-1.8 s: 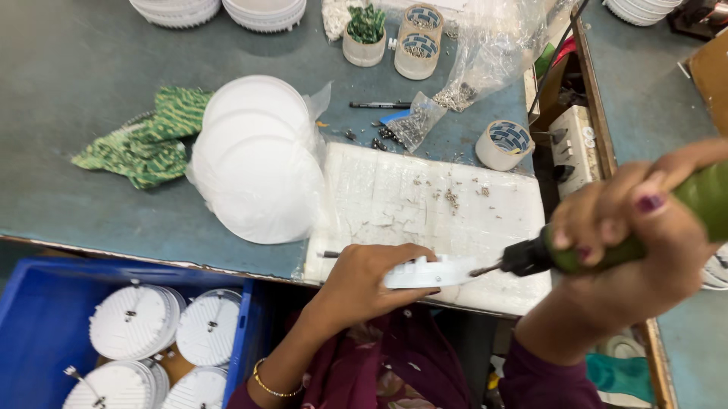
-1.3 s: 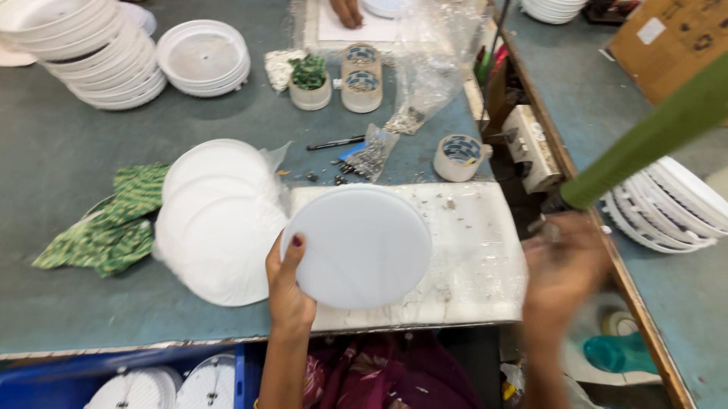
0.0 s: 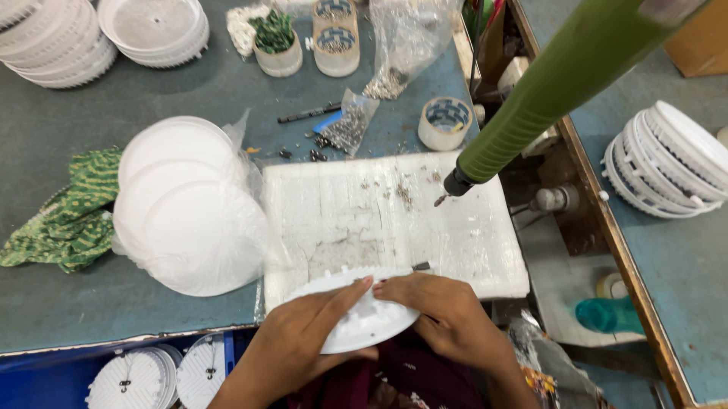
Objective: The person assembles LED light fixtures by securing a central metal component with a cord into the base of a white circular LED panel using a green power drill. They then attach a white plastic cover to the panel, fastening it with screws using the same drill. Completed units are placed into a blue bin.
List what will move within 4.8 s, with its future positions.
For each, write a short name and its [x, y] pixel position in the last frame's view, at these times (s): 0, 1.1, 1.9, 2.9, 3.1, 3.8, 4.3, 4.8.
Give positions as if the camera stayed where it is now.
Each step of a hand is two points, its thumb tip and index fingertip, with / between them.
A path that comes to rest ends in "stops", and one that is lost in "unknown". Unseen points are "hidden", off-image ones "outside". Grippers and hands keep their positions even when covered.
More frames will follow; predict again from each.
green electric screwdriver: [557, 82] [557, 82] [557, 82] [557, 82] [557, 82] [557, 82] [557, 82] [507, 297]
round white LED fixture with cover: [350, 309] [357, 307] [358, 307] [356, 305] [357, 305] [357, 302] [363, 299] [362, 298]
small metal screw: hidden hidden hidden hidden [395, 326] [405, 318] [401, 311] [400, 308]
left hand: [363, 349]/[362, 293] [369, 339]/[372, 304] [366, 338]/[371, 300] [376, 333]/[379, 296] [379, 331]/[380, 295] [395, 328]/[387, 295] [392, 321]/[387, 286] [391, 318]/[387, 283]
right hand: [415, 313]/[384, 289] [348, 133]/[344, 133] [317, 147]/[320, 141] [416, 322]/[408, 318] [405, 329]/[397, 322] [410, 321]/[413, 313] [556, 151]/[566, 149] [489, 338]/[537, 248]

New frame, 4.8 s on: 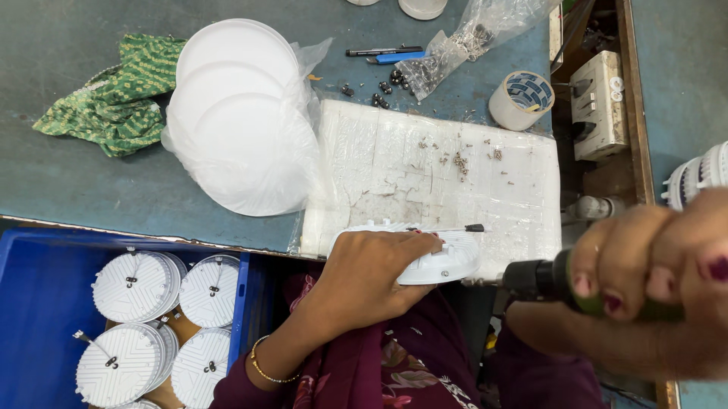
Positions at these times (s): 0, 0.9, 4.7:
round white LED fixture with cover: [407, 254] [408, 253] outside
left hand: [433, 281]/[436, 246] [435, 279]/[441, 244] [208, 400]/[183, 399]
right hand: [570, 321]/[663, 244] [658, 278]/[645, 251] [549, 209]/[564, 195]

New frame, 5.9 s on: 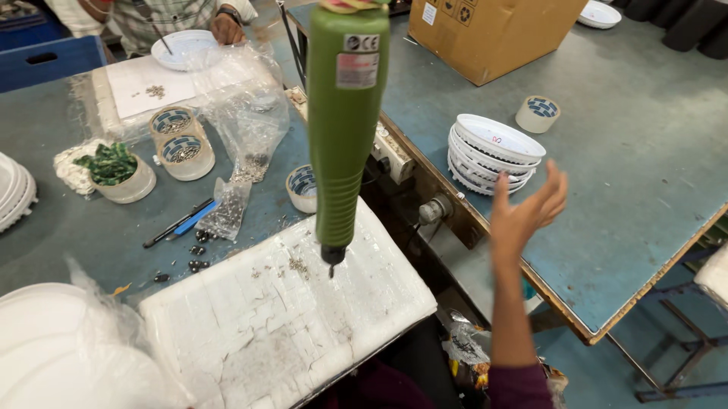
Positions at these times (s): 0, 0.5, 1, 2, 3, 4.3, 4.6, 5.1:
round white LED panel with cord: [500, 137] [506, 132] [502, 224] [293, 342] [294, 341] [309, 336] [319, 354] [311, 342]
right hand: [496, 182]/[541, 167] [517, 146]/[544, 137] [513, 256]/[528, 235] [361, 358]/[348, 316] [373, 320]/[357, 309] [364, 299]/[371, 324] [374, 312]/[383, 338] [361, 357]/[357, 376]

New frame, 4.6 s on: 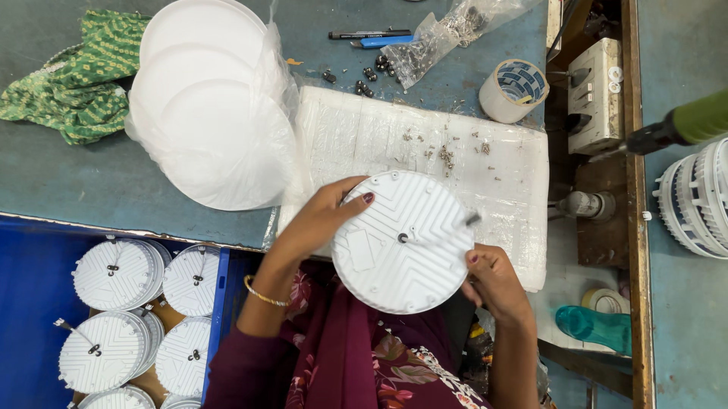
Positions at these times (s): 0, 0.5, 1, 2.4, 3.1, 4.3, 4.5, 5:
green electric screwdriver: [700, 119] [700, 119] [700, 119] [534, 145] [523, 160] [500, 159] [546, 142] [651, 148]
round white LED panel with cord: [403, 241] [396, 225] [398, 219] [400, 213] stops
left hand: [370, 201]/[378, 184] [420, 183]/[426, 158] [416, 225]/[433, 145] [391, 203]/[395, 202] [393, 202]/[398, 196] [386, 196]/[391, 185] [380, 203]/[386, 191] [400, 255]/[405, 245]
right hand: [469, 247]/[457, 271] [431, 270]/[414, 279] [429, 272]/[416, 286] [449, 169]/[465, 165] [451, 173]/[469, 169] [424, 173]/[447, 166] [457, 158]/[472, 155] [592, 168]/[670, 167]

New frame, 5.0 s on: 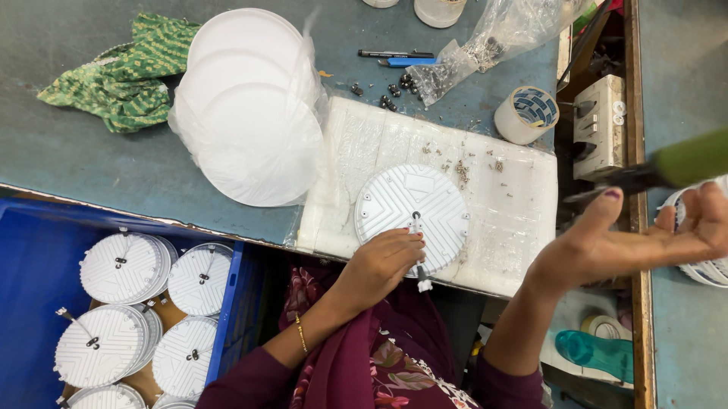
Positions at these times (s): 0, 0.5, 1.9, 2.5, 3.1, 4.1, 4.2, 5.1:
green electric screwdriver: [688, 162] [688, 162] [688, 162] [688, 162] [688, 162] [688, 162] [688, 162] [548, 192]
left hand: [413, 261]/[419, 252] [423, 243]/[423, 233] [407, 273]/[422, 258] [399, 266]/[419, 258] [414, 235]/[414, 228] [414, 236]/[412, 231] stops
right hand: [604, 185]/[678, 187] [430, 145]/[429, 139] [436, 233]/[430, 219] [430, 237]/[424, 223] [435, 241]/[426, 227] unknown

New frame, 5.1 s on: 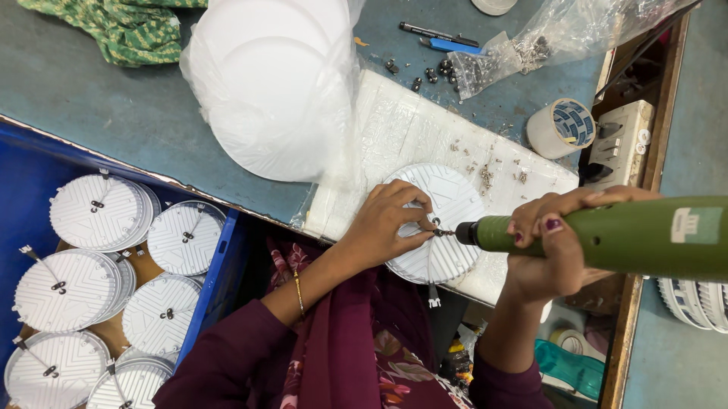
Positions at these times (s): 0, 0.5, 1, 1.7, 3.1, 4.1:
green electric screwdriver: [620, 236] [621, 236] [600, 253] [628, 258] [607, 243] [614, 242]
left hand: [426, 238]/[425, 233] [428, 238]/[423, 232] [428, 239]/[425, 232] [406, 208]/[436, 191] [411, 196]/[437, 185] [410, 194]/[435, 184]
right hand: [556, 218]/[604, 201] [564, 216]/[608, 198] [544, 221]/[616, 201] [574, 223]/[619, 205] [558, 219]/[585, 196] [541, 204]/[571, 185]

